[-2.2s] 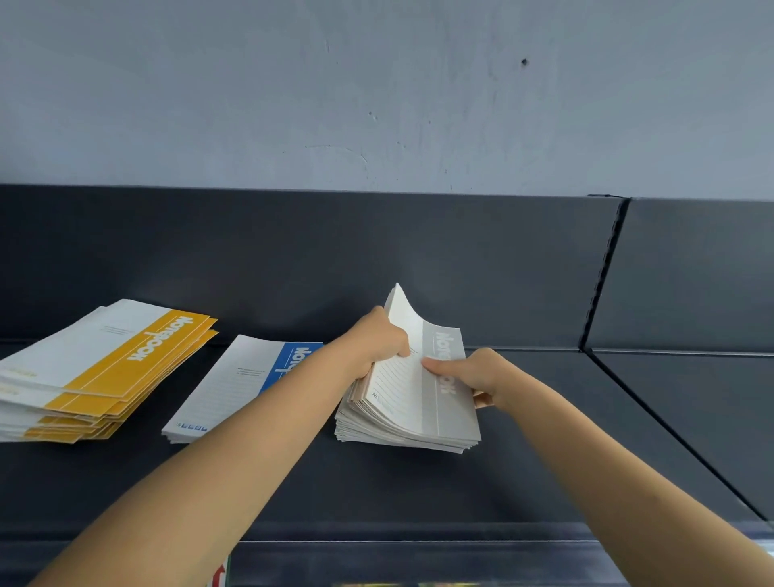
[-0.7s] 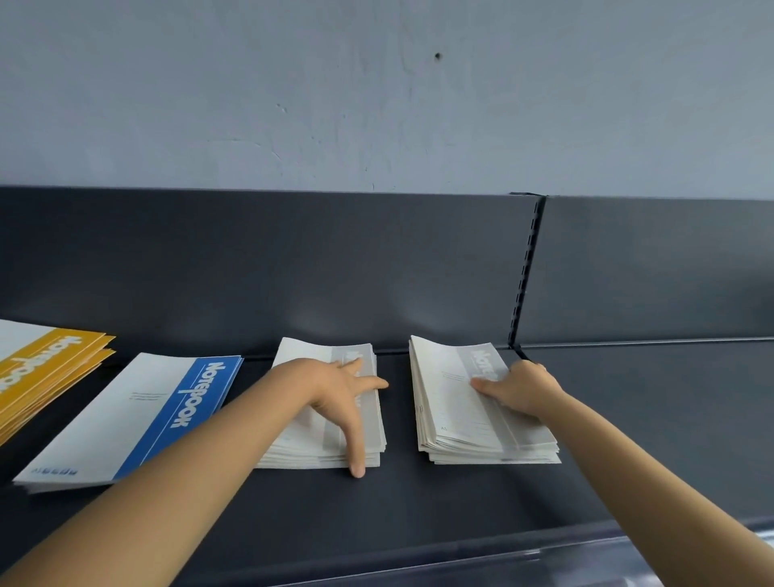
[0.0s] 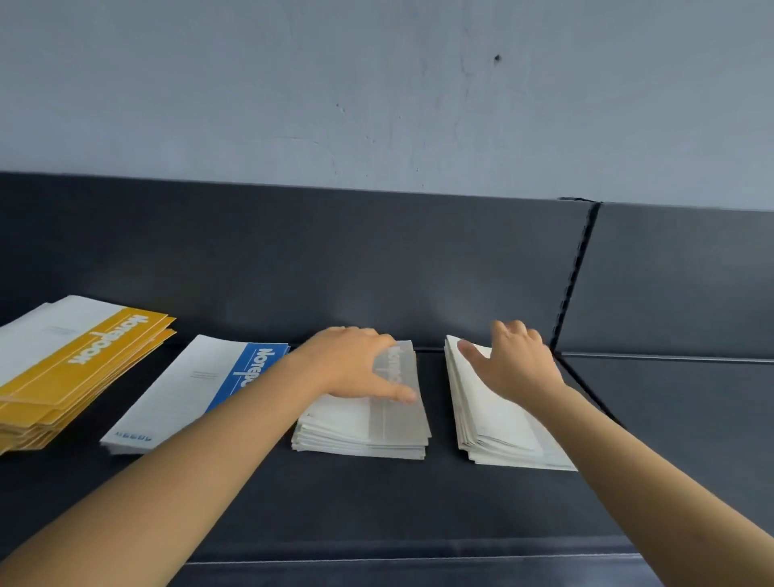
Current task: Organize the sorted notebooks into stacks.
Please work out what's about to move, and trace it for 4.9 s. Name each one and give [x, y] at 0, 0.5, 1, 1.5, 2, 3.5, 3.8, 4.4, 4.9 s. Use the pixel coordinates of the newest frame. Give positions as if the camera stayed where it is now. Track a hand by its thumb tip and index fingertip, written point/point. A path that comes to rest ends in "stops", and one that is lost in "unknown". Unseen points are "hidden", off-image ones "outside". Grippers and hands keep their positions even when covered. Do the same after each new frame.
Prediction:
stack of yellow notebooks: [70, 363] [70, 363] [79, 368] [53, 367] outside outside outside outside outside
left hand: [416, 395]/[396, 343] [129, 321]/[103, 275] outside/[37, 352] outside/[12, 347] outside outside outside outside [8, 343]/[41, 346]
right hand: [462, 337]/[494, 338] [144, 336]/[172, 357] [44, 354]/[141, 348] [6, 364]/[89, 361] outside/[6, 295] [16, 228]/outside [39, 232]/[22, 230] outside [42, 331]/[123, 356]

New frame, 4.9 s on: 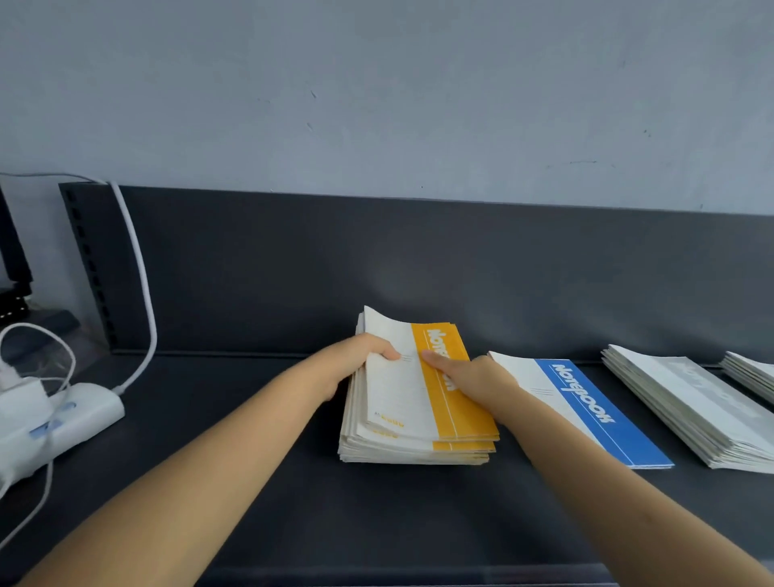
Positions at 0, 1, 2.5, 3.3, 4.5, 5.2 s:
stack of yellow notebooks: [418, 387] [402, 348] [270, 399] stops
stack of yellow notebooks: hidden [412, 436] [409, 406] [406, 403] [409, 405] [409, 399]
left hand: [403, 359]/[394, 361] [383, 327]/[391, 327] [389, 401]/[373, 362] [350, 382]/[331, 363] [383, 401]/[365, 393] [403, 388]/[376, 377]
right hand: [422, 347]/[456, 371] [455, 305]/[461, 336] [415, 385]/[443, 367] [440, 391]/[448, 383] [424, 372]/[446, 361] [434, 375]/[431, 365]

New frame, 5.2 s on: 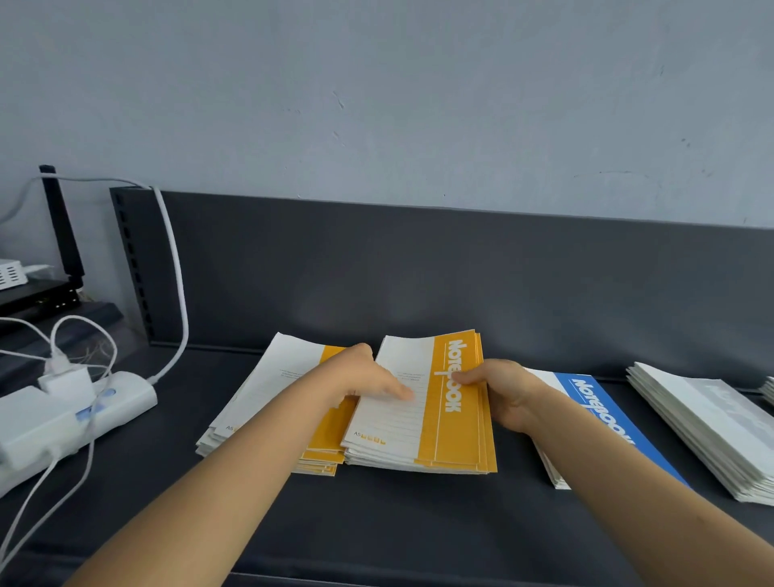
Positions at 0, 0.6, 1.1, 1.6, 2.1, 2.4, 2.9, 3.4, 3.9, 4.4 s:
stack of yellow notebooks: [276, 397] [276, 397] [276, 397] [276, 397] [276, 397] [276, 397] [276, 397] [276, 397] [289, 399] [281, 347]
stack of yellow notebooks: [421, 405] [458, 341] [455, 349] [451, 349] [453, 370] [450, 335] [441, 363] [439, 404] [430, 400] [430, 400]
left hand: [416, 394]/[391, 381] [451, 352]/[417, 303] [447, 350]/[423, 312] [401, 344]/[399, 323] [408, 356]/[413, 345] [405, 343]/[405, 298] [395, 362]/[405, 344] [394, 374]/[385, 356] [298, 384]/[272, 370] [293, 331]/[303, 316]
right hand: [448, 383]/[446, 372] [464, 335]/[483, 303] [459, 337]/[466, 311] [492, 331]/[486, 321] [484, 337]/[477, 340] [485, 322]/[482, 306] [474, 346]/[468, 340] [470, 381]/[478, 377] [321, 377]/[336, 369] [294, 333]/[352, 324]

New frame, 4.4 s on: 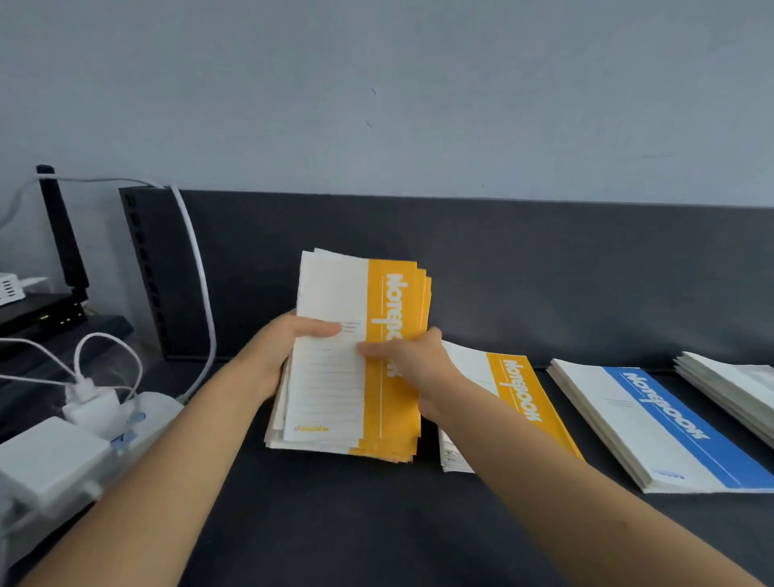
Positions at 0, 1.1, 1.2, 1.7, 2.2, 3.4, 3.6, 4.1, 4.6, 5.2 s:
stack of yellow notebooks: [351, 357] [342, 388] [337, 395] [319, 398] stops
stack of yellow notebooks: [505, 397] [505, 397] [505, 397] [495, 410] [496, 410] [439, 400] stops
stack of blue notebooks: [653, 426] [653, 426] [653, 426] [653, 426] [653, 426] [674, 427] [682, 428] [676, 432] [666, 429] [666, 429]
stack of gray notebooks: [735, 390] [735, 390] [735, 390] [735, 390] [735, 390] [735, 390] [735, 390] [735, 390] [760, 421] [759, 421]
left hand: [342, 337]/[349, 320] [336, 338]/[340, 350] [332, 354]/[335, 367] [344, 340]/[305, 326] [489, 383]/[477, 386] [651, 381]/[637, 387] [665, 389]/[676, 407] [675, 390]/[657, 405] outside/[771, 396] outside
right hand: [346, 340]/[398, 327] [427, 325]/[440, 336] [479, 351]/[499, 363] [505, 392]/[530, 375] [510, 389]/[532, 377] [680, 399]/[711, 413] [694, 410]/[741, 418] [696, 409]/[700, 420] outside outside

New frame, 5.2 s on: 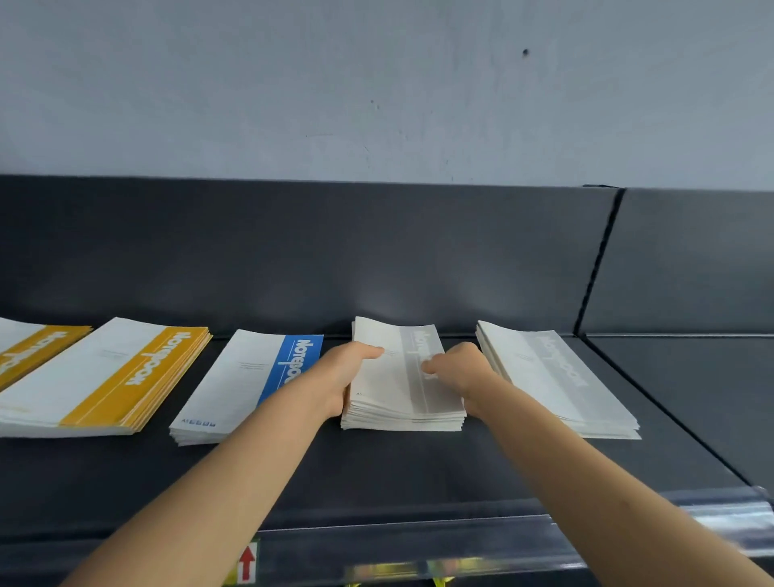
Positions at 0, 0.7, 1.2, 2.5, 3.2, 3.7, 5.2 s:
stack of yellow notebooks: [30, 345] [30, 345] [30, 345] [30, 345] [30, 345] [30, 345] outside
stack of yellow notebooks: [106, 378] [106, 378] [106, 378] [106, 378] [135, 379] [115, 381] [52, 379]
stack of gray notebooks: [554, 379] [544, 382] [518, 374] [523, 358] stops
left hand: [383, 357]/[386, 365] [514, 335]/[493, 342] [521, 323]/[506, 346] [209, 359]/[193, 344] [69, 362]/[75, 372] [56, 350]/[75, 368] outside
right hand: [428, 369]/[442, 369] [584, 364]/[605, 374] [550, 358]/[570, 362] [251, 354]/[268, 330] [123, 369]/[152, 369] [116, 374]/[157, 367] outside

